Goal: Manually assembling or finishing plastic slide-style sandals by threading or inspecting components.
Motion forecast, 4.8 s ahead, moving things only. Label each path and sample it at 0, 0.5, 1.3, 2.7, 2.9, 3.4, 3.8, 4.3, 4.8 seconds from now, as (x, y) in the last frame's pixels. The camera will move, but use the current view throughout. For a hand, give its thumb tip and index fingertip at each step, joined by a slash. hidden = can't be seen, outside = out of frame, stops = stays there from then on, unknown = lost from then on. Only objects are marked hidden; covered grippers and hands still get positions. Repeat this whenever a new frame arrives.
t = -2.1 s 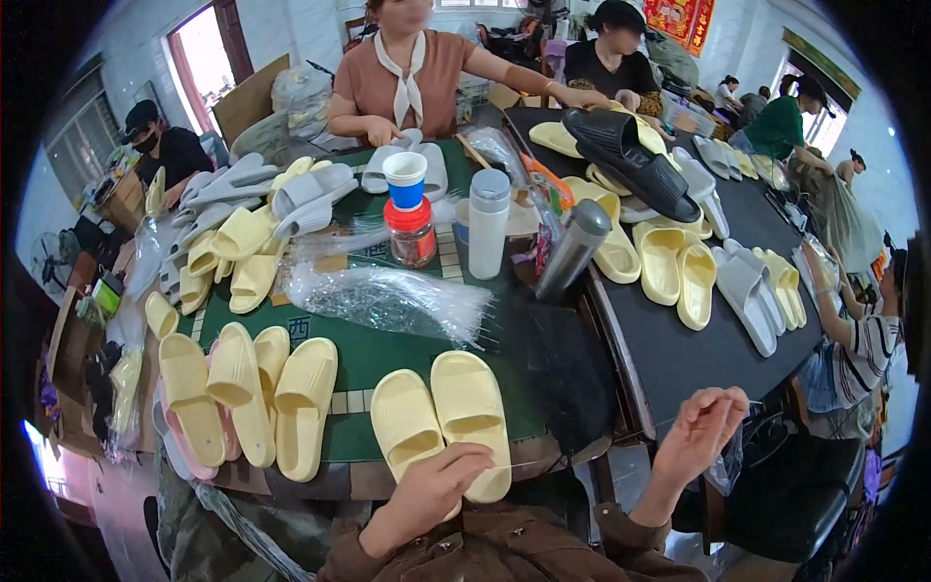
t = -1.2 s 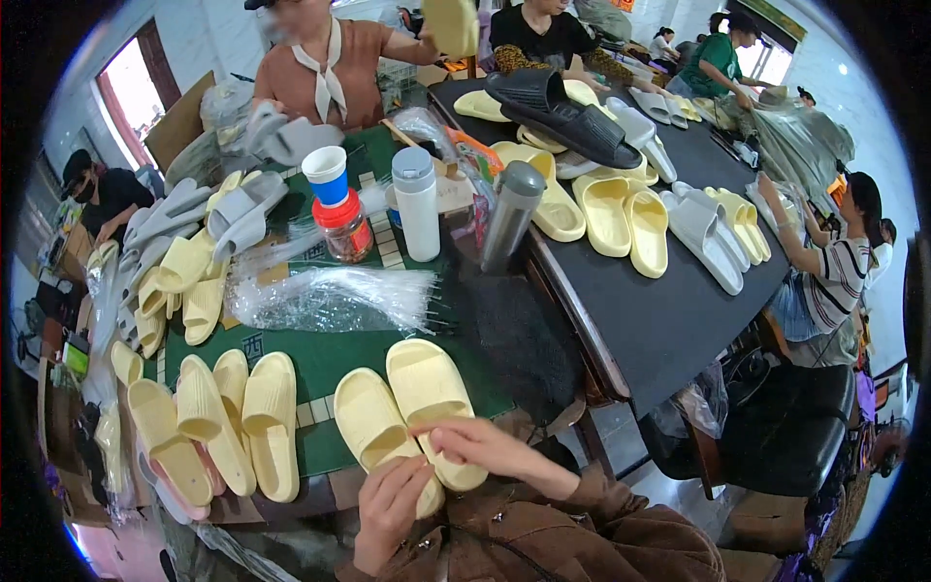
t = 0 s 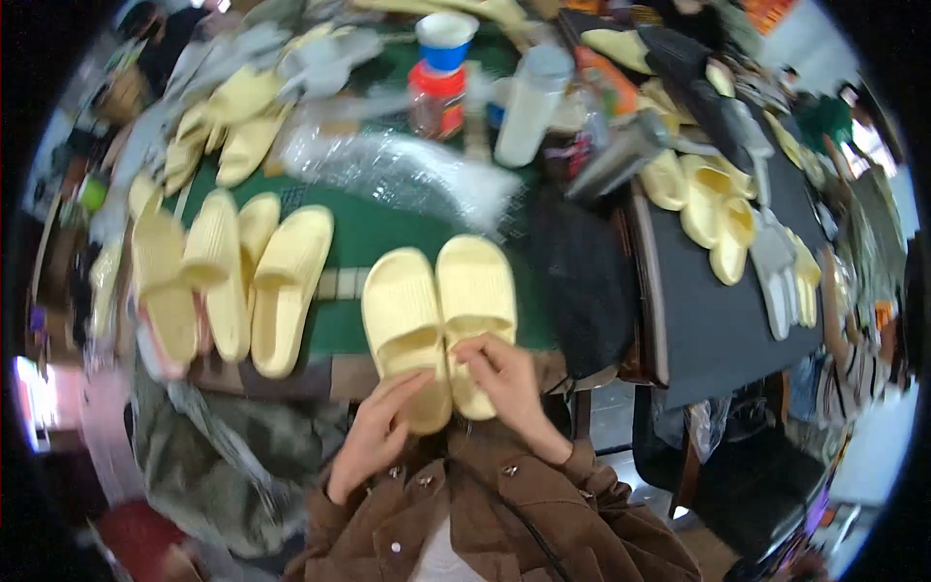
pale yellow slide sandal: (406, 335) (406, 335) (404, 333) (416, 329) (420, 332) (418, 330) (424, 330) (412, 343) (412, 343)
thin clear plastic tie: (444, 359) (451, 385) (457, 351) hidden hidden (441, 252) (433, 252) (432, 235) (440, 241)
left hand: (402, 413)/(430, 380) (439, 404)/(448, 390) (451, 388)/(403, 346) (465, 330)/(446, 330) (474, 339)/(449, 319) (471, 323)/(414, 266) (475, 329)/(438, 281) (424, 361)/(413, 338) (436, 253)/(433, 241)
right hand: (468, 353)/(457, 349) (461, 373)/(453, 373) (482, 353)/(473, 337) (498, 323)/(490, 300) (505, 272)/(497, 262) (441, 254)/(458, 257) (444, 244)/(435, 237) (447, 232)/(440, 222) (450, 241)/(449, 236)

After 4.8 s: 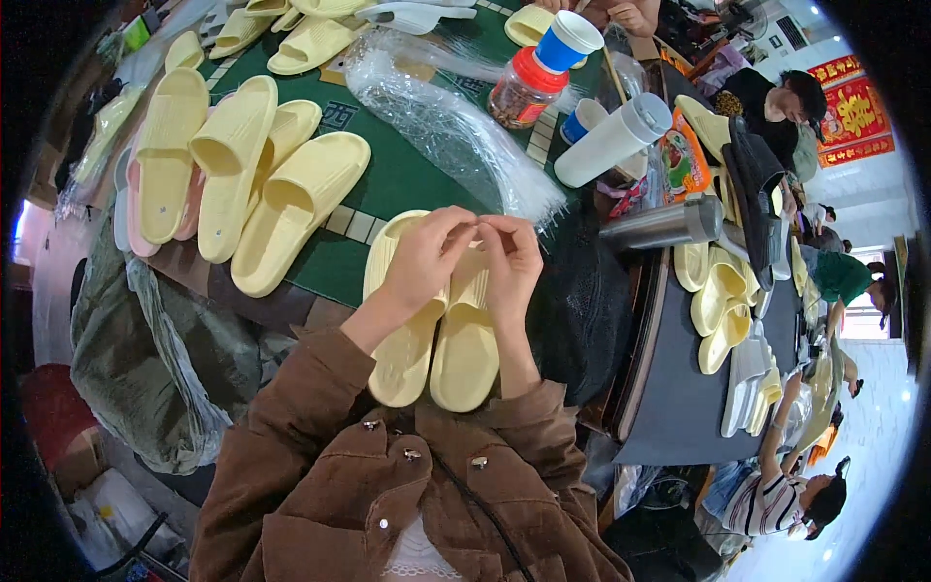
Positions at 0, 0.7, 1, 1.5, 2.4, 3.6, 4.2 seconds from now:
thin clear plastic tie: (477, 223) (469, 220) (463, 221) (450, 218) (470, 217) hidden hidden
left hand: (470, 233)/(472, 220) (457, 230)/(461, 224) (459, 226)/(461, 223) (443, 227)/(445, 226) (446, 228)/(453, 219) stops
right hand: (486, 227)/(487, 222) (477, 229)/(474, 213) (472, 231)/(468, 216) (455, 231)/(451, 213) (489, 224)/(489, 215) (735, 352)/(731, 343) (716, 295)/(717, 312)

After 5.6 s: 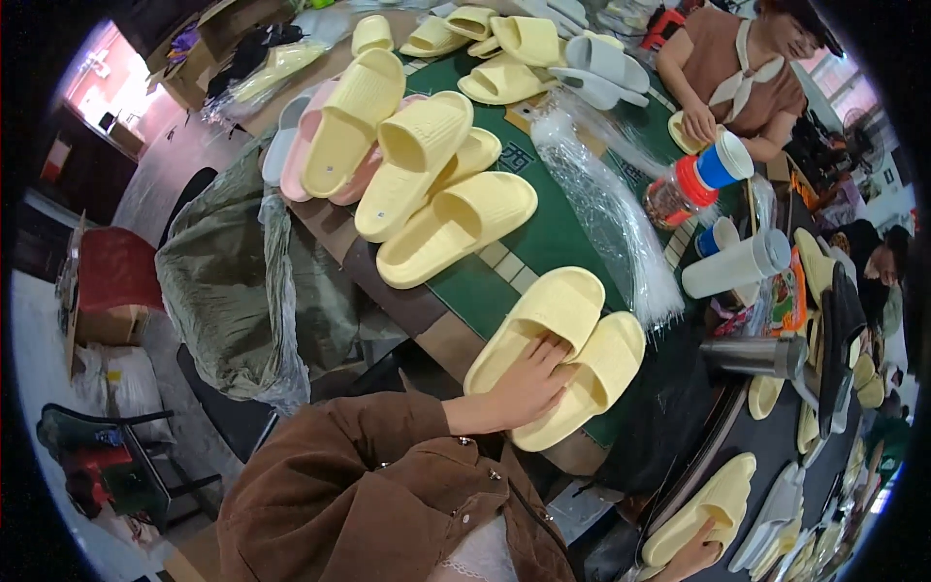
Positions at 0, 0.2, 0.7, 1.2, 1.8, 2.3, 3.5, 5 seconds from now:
pale yellow slide sandal: (534, 329) (527, 318) (388, 138) (352, 81) (343, 94) (352, 105) stops
pale yellow slide sandal: (586, 381) (582, 375) (480, 171) (421, 119) (420, 128) stops
pale yellow slide sandal: (698, 512) (701, 513) (698, 514) (699, 511) (694, 518) (654, 426) (530, 352) hidden
pale yellow slide sandal with size sticker: (723, 527) (726, 528) (721, 532) (720, 532) (716, 538) (710, 447) (585, 394) (585, 394)
left hand: (562, 395)/(575, 368) (553, 385)/(566, 365) (431, 186)/(434, 167) (389, 105)/(399, 93) (381, 126)/(387, 103) (445, 216)/(460, 192) (516, 342)/(551, 313) unknown
right hand: (723, 512)/(708, 537) (726, 503)/(713, 528) (721, 507)/(709, 530) (714, 521)/(709, 534) (710, 529)/(693, 548) (650, 464)/(656, 457) (683, 425)/(685, 405) (655, 316)/(657, 313)

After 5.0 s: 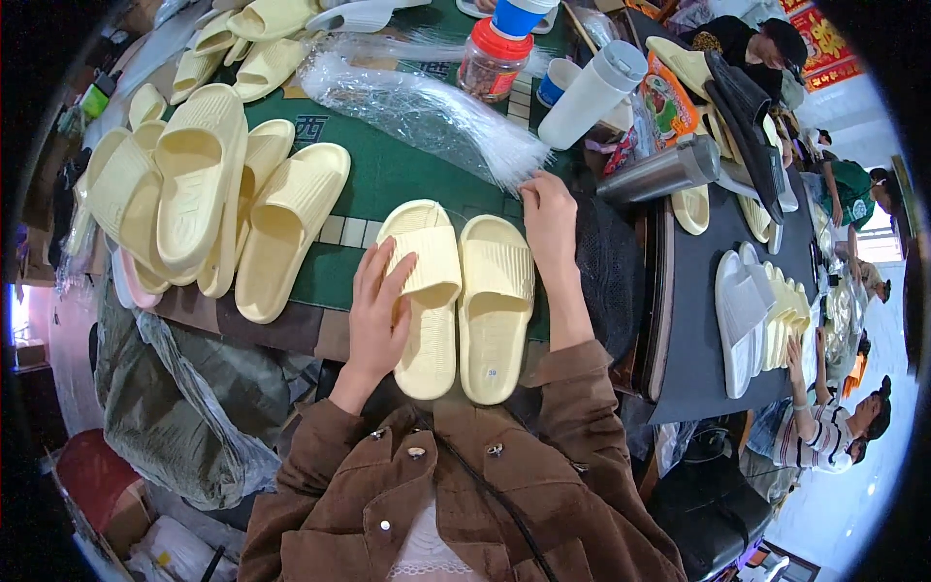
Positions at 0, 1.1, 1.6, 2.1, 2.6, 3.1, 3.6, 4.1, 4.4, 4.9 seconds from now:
thin clear plastic tie: (519, 185) (539, 359) (584, 363) (487, 341) (469, 364) (456, 285) (443, 206) (444, 200) (446, 196) (458, 197)
right hand: (527, 191)/(527, 186) (591, 357)/(579, 356) (651, 327)/(655, 317) (524, 342)/(516, 332) (480, 316)/(489, 279) (488, 310)/(492, 274) (492, 303)/(487, 281) (488, 305)/(486, 277) (478, 324)/(484, 286) (532, 226)/(523, 217)

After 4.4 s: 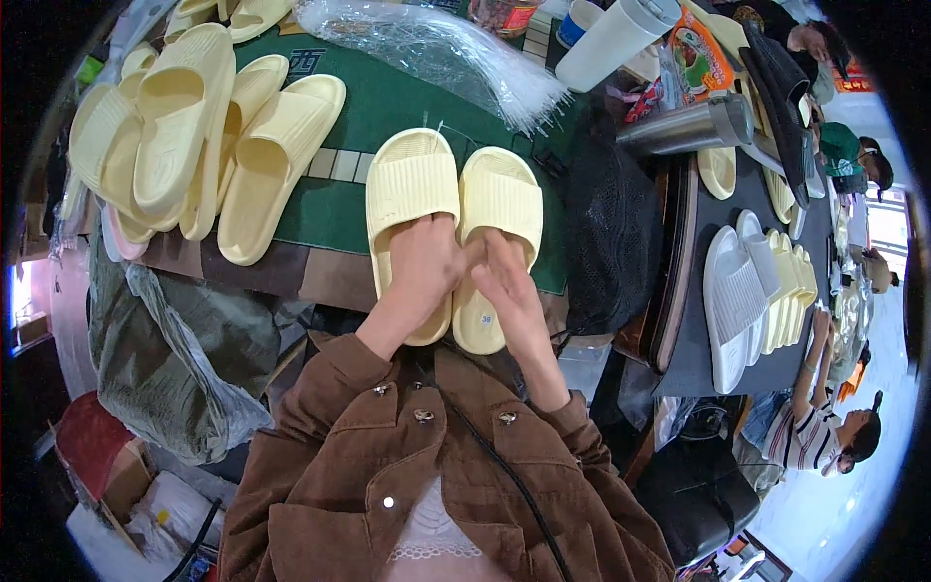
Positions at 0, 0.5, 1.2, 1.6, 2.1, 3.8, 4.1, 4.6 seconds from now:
pale yellow slide sandal: (412, 226) (414, 226) (420, 234) (421, 235) (420, 235) (415, 252) stops
pale yellow slide sandal with size sticker: (498, 240) (490, 261) stops
thin clear plastic tie: (449, 129) (463, 132) (467, 139) (452, 126) (455, 136) (478, 149) stops
left hand: (471, 244)/(445, 227) (475, 235)/(449, 227) (478, 253)/(451, 243) (477, 254)/(451, 240) (471, 262)/(450, 234) (466, 161)/(466, 155) (466, 163)/(466, 155) (458, 162)/(464, 151)
right hand: (476, 269)/(487, 228) (543, 166)/(534, 155) (495, 142)/(488, 140) (467, 107)/(454, 103) (469, 117)/(464, 118) (494, 150)/(489, 142) (493, 152)/(487, 145) (491, 149)/(479, 136)

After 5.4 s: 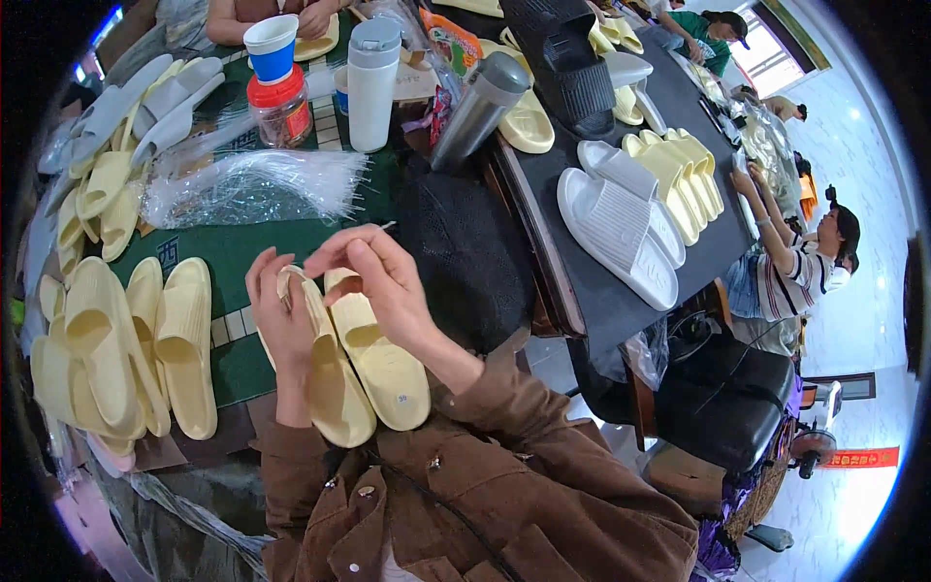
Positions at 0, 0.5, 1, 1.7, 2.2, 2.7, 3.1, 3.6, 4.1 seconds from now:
light grey slide sandal: (614, 236) (614, 236) (606, 230) (577, 265) stops
light grey slide sandal: (634, 196) (634, 196) (628, 186) (624, 227) (623, 227) (620, 231) (617, 239) stops
thin clear plastic tie: (375, 231) (683, 268) hidden hidden hidden hidden (719, 345) hidden hidden
right hand: (356, 241)/(329, 249) (672, 273)/(647, 259) (640, 226)/(652, 204) (620, 263)/(628, 251) (660, 258)/(662, 243) (664, 253)/(666, 252) (699, 329)/(694, 331) (661, 392)/(661, 392) (672, 338)/(669, 335)

